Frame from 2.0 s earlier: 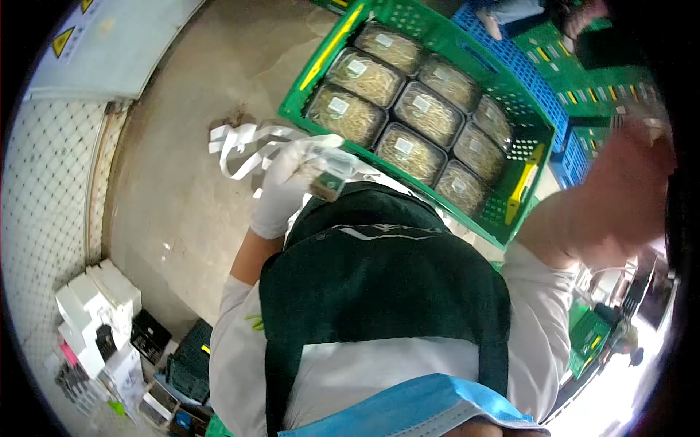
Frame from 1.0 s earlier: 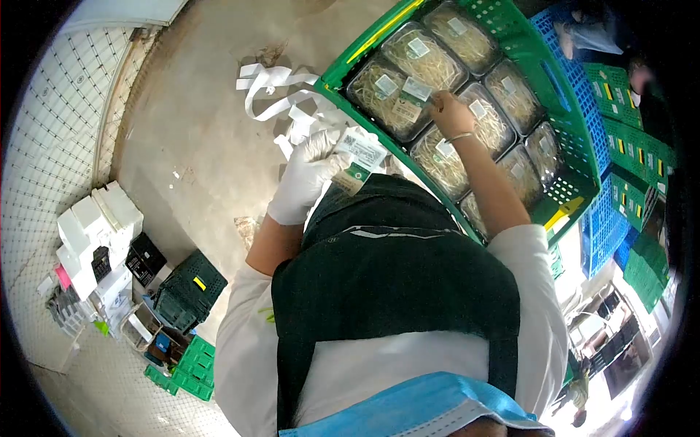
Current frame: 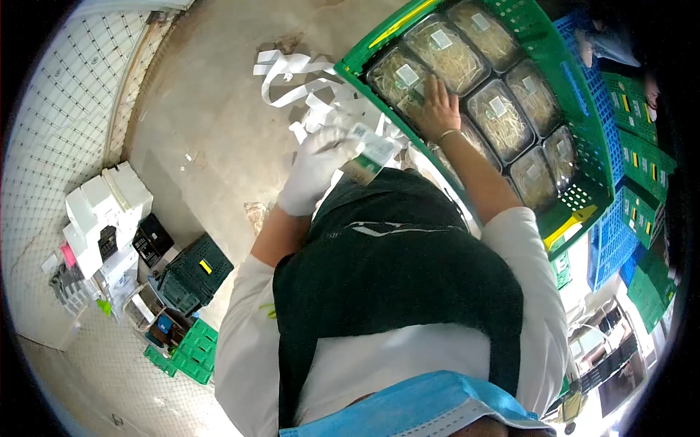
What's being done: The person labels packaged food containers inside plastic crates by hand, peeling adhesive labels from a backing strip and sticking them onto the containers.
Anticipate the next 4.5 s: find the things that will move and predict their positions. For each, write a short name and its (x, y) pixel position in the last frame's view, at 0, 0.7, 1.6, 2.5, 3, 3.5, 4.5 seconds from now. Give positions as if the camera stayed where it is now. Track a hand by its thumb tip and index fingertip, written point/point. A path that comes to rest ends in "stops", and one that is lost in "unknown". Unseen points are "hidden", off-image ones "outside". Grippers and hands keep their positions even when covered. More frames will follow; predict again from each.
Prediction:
strip of green and white labels: (367, 155) (380, 131) (421, 142) (447, 120) (490, 159) (490, 169) (450, 184)
green and white label: hidden hidden hidden hidden (547, 121) (541, 106) (541, 106)
left hand: (352, 147)/(355, 140) (371, 136)/(375, 127) (422, 124)/(432, 108) (440, 111)/(444, 98) (487, 161)/(485, 156) (488, 169)/(493, 149) (450, 182)/(457, 169)
right hand: (416, 108)/(430, 80) (463, 60)/(469, 57) (438, 139)/(443, 125) (491, 77)/(497, 69) (560, 122)/(565, 116) (513, 161)/(516, 142) (477, 192)/(480, 174)

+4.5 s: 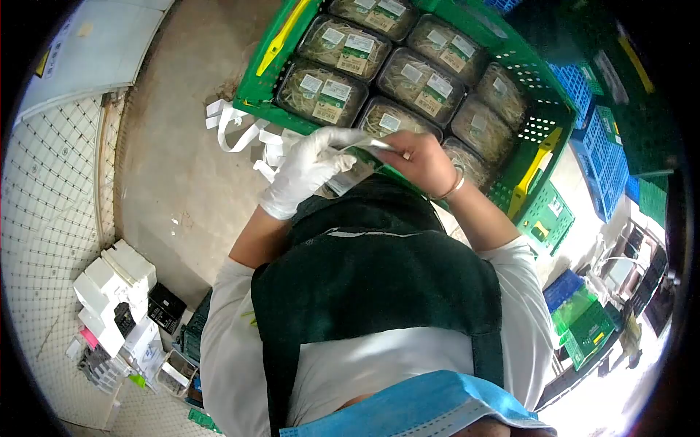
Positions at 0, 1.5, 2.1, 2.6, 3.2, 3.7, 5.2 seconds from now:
strip of green and white labels: (352, 164) (366, 162) (387, 186) (389, 170) (410, 175) (406, 158) (491, 310)
left hand: (351, 162)/(356, 147) (346, 168)/(345, 167) (376, 181)/(387, 166) (378, 174)/(382, 166) (419, 160)/(421, 149) (390, 173)/(388, 169) (483, 315)/(486, 310)
right hand: (383, 160)/(380, 141) (481, 175)/(484, 169) (416, 189)/(422, 173) (509, 142)/(510, 124) (436, 171)/(438, 157) (518, 101)/(521, 88) (565, 266)/(572, 258)

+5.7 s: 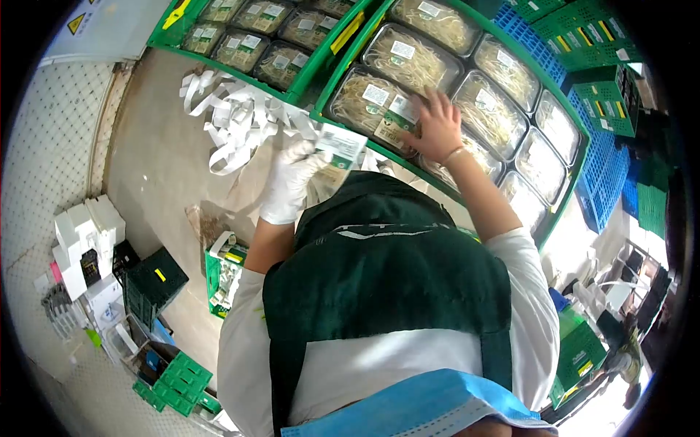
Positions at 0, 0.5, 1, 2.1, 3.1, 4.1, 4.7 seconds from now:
strip of green and white labels: (335, 160) (366, 138) (352, 117) (391, 104) (453, 148) (447, 185) (416, 158)
left hand: (327, 156)/(330, 151) (365, 133)/(365, 126) (332, 127)/(337, 108) (367, 110)/(369, 96) (428, 151)/(431, 138) (437, 181)/(450, 164) (395, 168)/(399, 164)
right hand: (400, 133)/(416, 99) (407, 109)/(411, 104) (409, 81)/(424, 58) (422, 93)/(422, 72) (486, 152)/(485, 132) (476, 183)/(479, 168) (481, 177)/(496, 158)

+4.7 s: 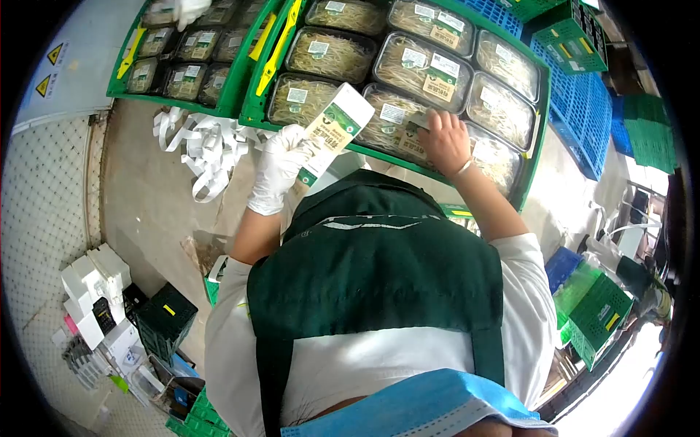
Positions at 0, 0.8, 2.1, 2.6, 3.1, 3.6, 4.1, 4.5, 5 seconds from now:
strip of green and white labels: (331, 131) (398, 148) (418, 139) (427, 170) (418, 118) (327, 134) (267, 154) (229, 152) (270, 126)
green and white label: (415, 135) (439, 132) hidden hidden hidden hidden hidden hidden hidden
green and white label: hidden (516, 172) (501, 174) (501, 174) (501, 174) (501, 174) hidden hidden hidden
green and white label: hidden hidden hidden hidden (486, 75) (523, 71) hidden hidden hidden
left hand: (313, 147)/(314, 142) (380, 152)/(379, 151) (402, 143)/(406, 128) (425, 144)/(425, 139) (400, 122)/(403, 102) (325, 131)/(329, 113) (264, 140)/(263, 134) (216, 162)/(218, 154) (264, 122)/(265, 120)
right hand: (422, 134)/(431, 109) (527, 166)/(536, 154) (505, 120)/(517, 101) (499, 106)/(506, 100) (513, 81)/(512, 70) (521, 71)/(533, 53) (283, 128)/(285, 118) (317, 102)/(319, 76) (284, 109)/(285, 99)

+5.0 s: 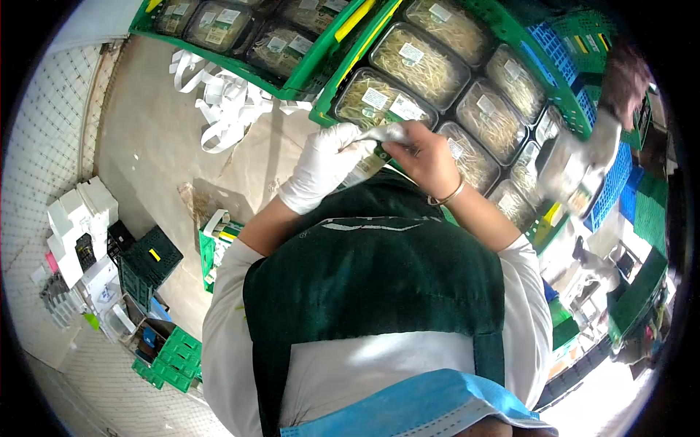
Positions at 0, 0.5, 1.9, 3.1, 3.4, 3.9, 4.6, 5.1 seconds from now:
strip of green and white labels: (369, 156) (355, 129) (432, 148) (447, 173) (439, 173) (465, 192) (454, 210) (466, 206)
green and white label: hidden (431, 71) (464, 72) hidden hidden hidden hidden hidden
green and white label: hidden hidden hidden hidden hidden (497, 159) (490, 200) (490, 200)
left hand: (362, 148)/(362, 144) (331, 151)/(338, 135) (442, 139)/(440, 127) (438, 176)/(438, 169) (423, 179)/(432, 165) (454, 199)/(445, 195) (448, 209)/(455, 192) (455, 208)/(453, 205)
right hand: (391, 145)/(394, 131) (439, 69)/(453, 48) (466, 139)/(469, 129) (539, 138)/(545, 130) (509, 142)/(522, 128) (514, 175)/(521, 166) (489, 211)/(495, 197) (547, 226)/(553, 217)

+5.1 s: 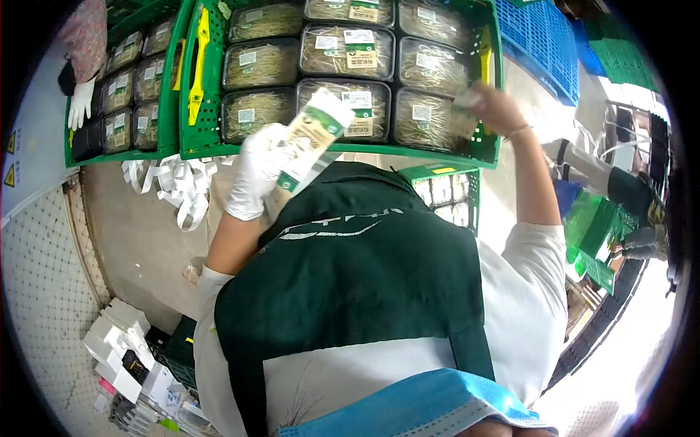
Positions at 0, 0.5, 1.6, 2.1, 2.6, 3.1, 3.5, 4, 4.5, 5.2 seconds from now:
strip of green and white labels: (312, 137) (326, 129) (343, 142) (343, 132) (344, 129) (340, 105) (265, 134) (262, 134) (247, 147) (212, 189)
green and white label: (464, 113) (456, 121) (441, 116) (441, 116) (441, 116) (441, 116) (441, 116) (441, 116) (441, 116) hidden
green and white label: hidden hidden hidden (464, 62) (451, 74) (451, 74) (451, 74) (451, 74) hidden hidden
left hand: (300, 146)/(296, 144) (304, 144)/(314, 124) (317, 152)/(330, 127) (334, 139)/(332, 134) (324, 140)/(326, 119) (323, 120)/(323, 118) (256, 149)/(251, 153) (249, 151)/(248, 149) (234, 161)/(237, 157) (208, 180)/(208, 169)
right hand: (471, 101)/(471, 86) (466, 116)/(468, 103) (384, 129)/(385, 105) (471, 58)/(474, 43) (404, 99)/(402, 75) (453, 20)/(455, 9) (454, 26)/(454, 6) (443, 124)/(443, 124) (441, 128)/(438, 128) (216, 154)/(215, 145)

